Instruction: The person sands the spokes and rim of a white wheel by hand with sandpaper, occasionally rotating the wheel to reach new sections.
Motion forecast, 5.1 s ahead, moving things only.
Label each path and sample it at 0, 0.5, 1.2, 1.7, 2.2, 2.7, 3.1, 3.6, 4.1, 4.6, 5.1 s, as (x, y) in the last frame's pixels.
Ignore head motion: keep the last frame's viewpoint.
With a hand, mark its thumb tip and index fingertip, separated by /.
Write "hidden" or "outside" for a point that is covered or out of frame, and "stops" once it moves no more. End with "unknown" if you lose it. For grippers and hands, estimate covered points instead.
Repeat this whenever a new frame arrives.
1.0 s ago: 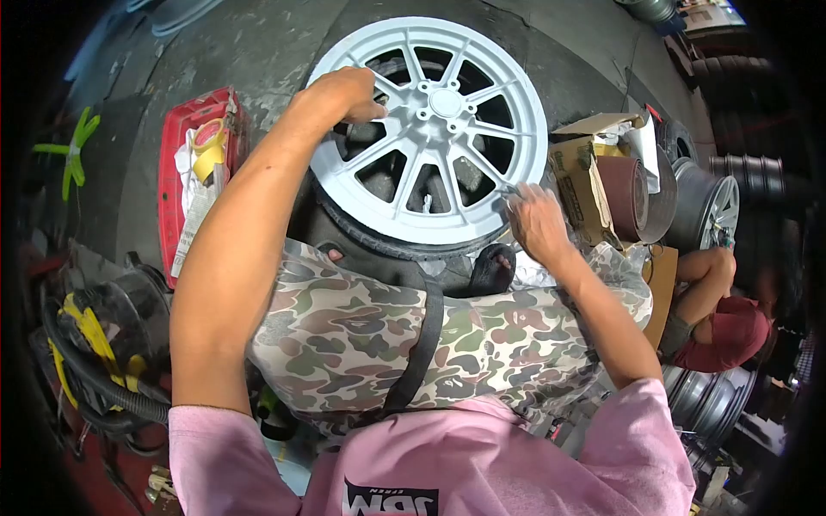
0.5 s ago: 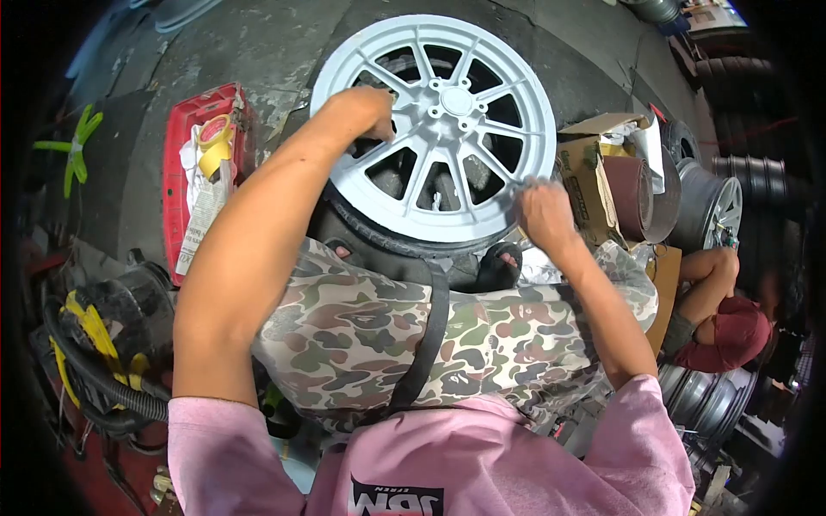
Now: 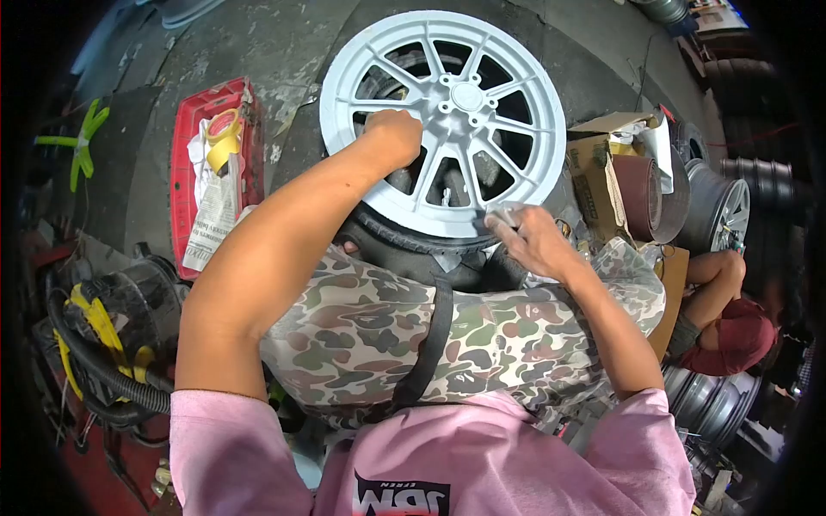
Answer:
white spoked wheel: (448, 121) (449, 119) (462, 118) (474, 119) (479, 123) (477, 121) (443, 113) stops
folded piece of sandpaper: (503, 217) (464, 208) (589, 162) (623, 187) (686, 230) (686, 232) (613, 216) (405, 183) (391, 178) (401, 181) (361, 162)
left hand: (394, 159)/(397, 144) (399, 138)/(402, 131) (379, 198)/(375, 180) (432, 225)/(428, 207) (493, 233)/(475, 216) (483, 236)/(451, 198) (366, 65)/(347, 56) (348, 76)/(312, 97) stops
right hand: (497, 231)/(504, 231) (454, 224)/(461, 220) (585, 181)/(577, 170) (621, 202)/(620, 190) (673, 237)/(668, 217) (683, 229)/(669, 220) (611, 221)/(602, 211) (403, 191)/(409, 186) (390, 187)/(397, 188) (404, 194)/(408, 194) (373, 176)/(359, 159)

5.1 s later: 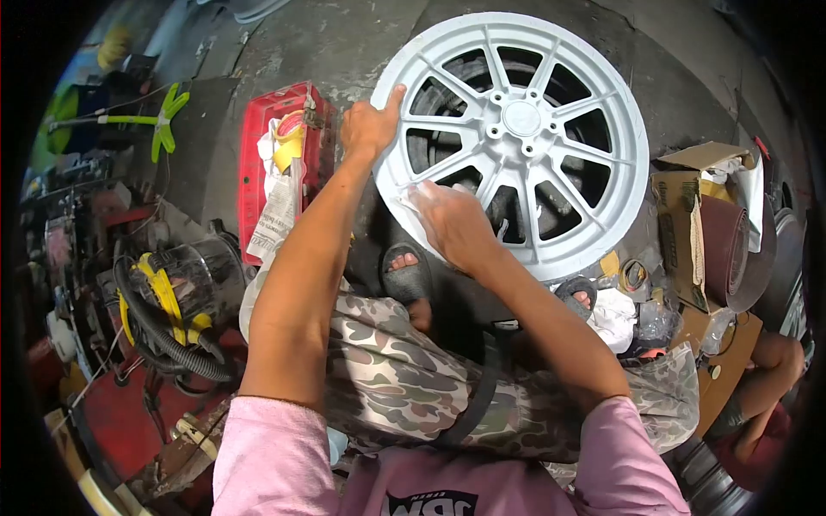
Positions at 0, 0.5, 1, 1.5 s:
folded piece of sandpaper: (412, 197) (433, 216) stops
right hand: (424, 215)/(409, 193) (441, 230)/(432, 213) (431, 210)/(438, 210) (437, 224)/(422, 207)

